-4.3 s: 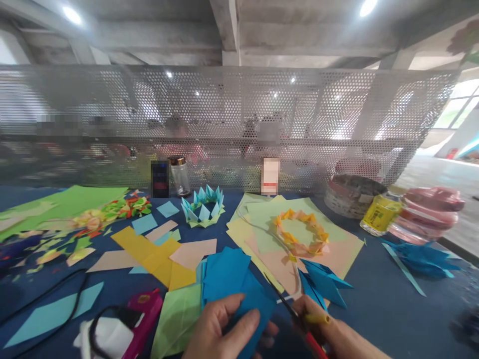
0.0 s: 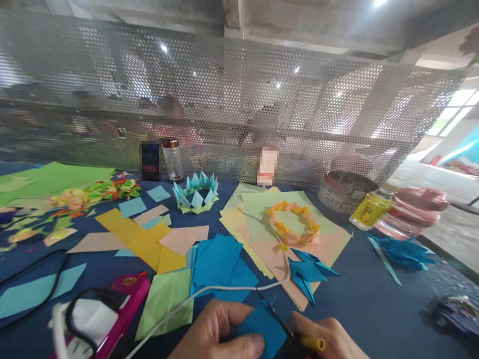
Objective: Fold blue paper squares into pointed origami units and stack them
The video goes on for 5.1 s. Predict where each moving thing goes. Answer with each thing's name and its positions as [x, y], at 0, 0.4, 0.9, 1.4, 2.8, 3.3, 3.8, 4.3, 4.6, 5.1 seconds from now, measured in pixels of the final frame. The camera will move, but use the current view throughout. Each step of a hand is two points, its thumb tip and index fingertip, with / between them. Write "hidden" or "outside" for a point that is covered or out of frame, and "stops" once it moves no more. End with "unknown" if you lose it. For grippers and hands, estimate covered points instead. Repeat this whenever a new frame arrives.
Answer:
scissors with red and yellow handles: hidden hidden [342, 284] hidden [363, 284] stops
blue paper square: hidden hidden [245, 312] hidden [232, 316] [232, 316] [242, 326] [250, 325] [257, 341] [268, 335]

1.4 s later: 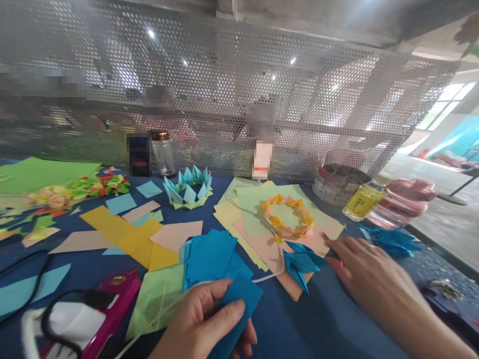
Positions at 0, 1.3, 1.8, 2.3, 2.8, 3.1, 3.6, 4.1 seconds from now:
blue paper square: hidden [225, 311] [226, 311] [236, 319] [244, 318] [251, 332] [262, 326] [267, 340]
right hand: [330, 263]/[322, 263] [273, 295]/[271, 306] unknown

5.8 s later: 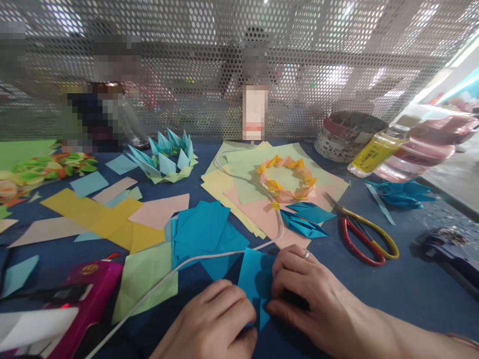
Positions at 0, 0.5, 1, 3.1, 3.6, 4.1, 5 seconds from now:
blue paper square: [257, 282] [257, 283] [256, 280] [261, 288] [262, 290] [266, 295] [261, 282]

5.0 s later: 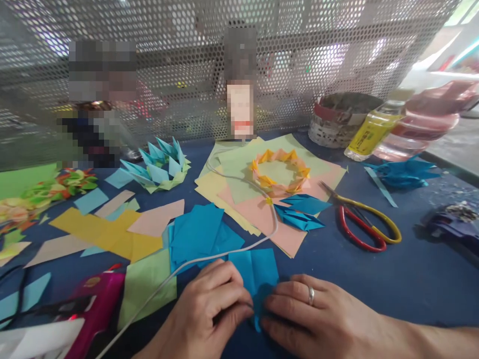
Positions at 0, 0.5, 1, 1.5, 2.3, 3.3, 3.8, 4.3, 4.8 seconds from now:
blue paper square: [256, 279] [256, 278] [256, 278] [256, 280] [254, 281] [252, 277] [252, 281] [258, 300] [261, 298]
left hand: [247, 299]/[249, 314] [240, 294]/[244, 309] [238, 296]/[241, 307] [234, 295]/[241, 293] [223, 283]/[233, 271] [231, 313]/[256, 301] [239, 313]/[257, 314] [285, 341]/[262, 301] [235, 313]/[253, 295]
right hand: [279, 326]/[261, 328] [279, 326]/[262, 325] [277, 320]/[260, 325] [278, 335]/[260, 332] [264, 328]/[260, 326] [269, 334]/[263, 333] [293, 250]/[264, 244] [288, 311]/[279, 321] [288, 329]/[285, 346]

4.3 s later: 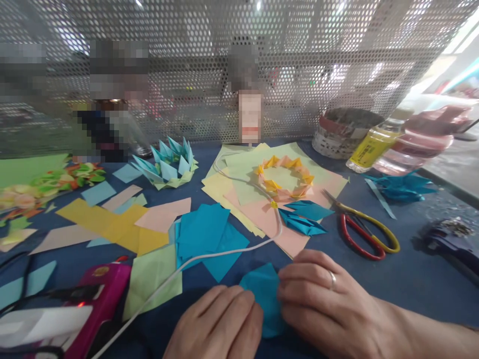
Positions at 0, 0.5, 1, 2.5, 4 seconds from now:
left hand: [291, 336]/[267, 299] [244, 307]/[259, 293] [232, 294]/[259, 288] unknown
right hand: [295, 308]/[284, 318] [294, 324]/[289, 343] [289, 301]/[288, 328] [306, 321]/[286, 339] [311, 322]/[290, 339]

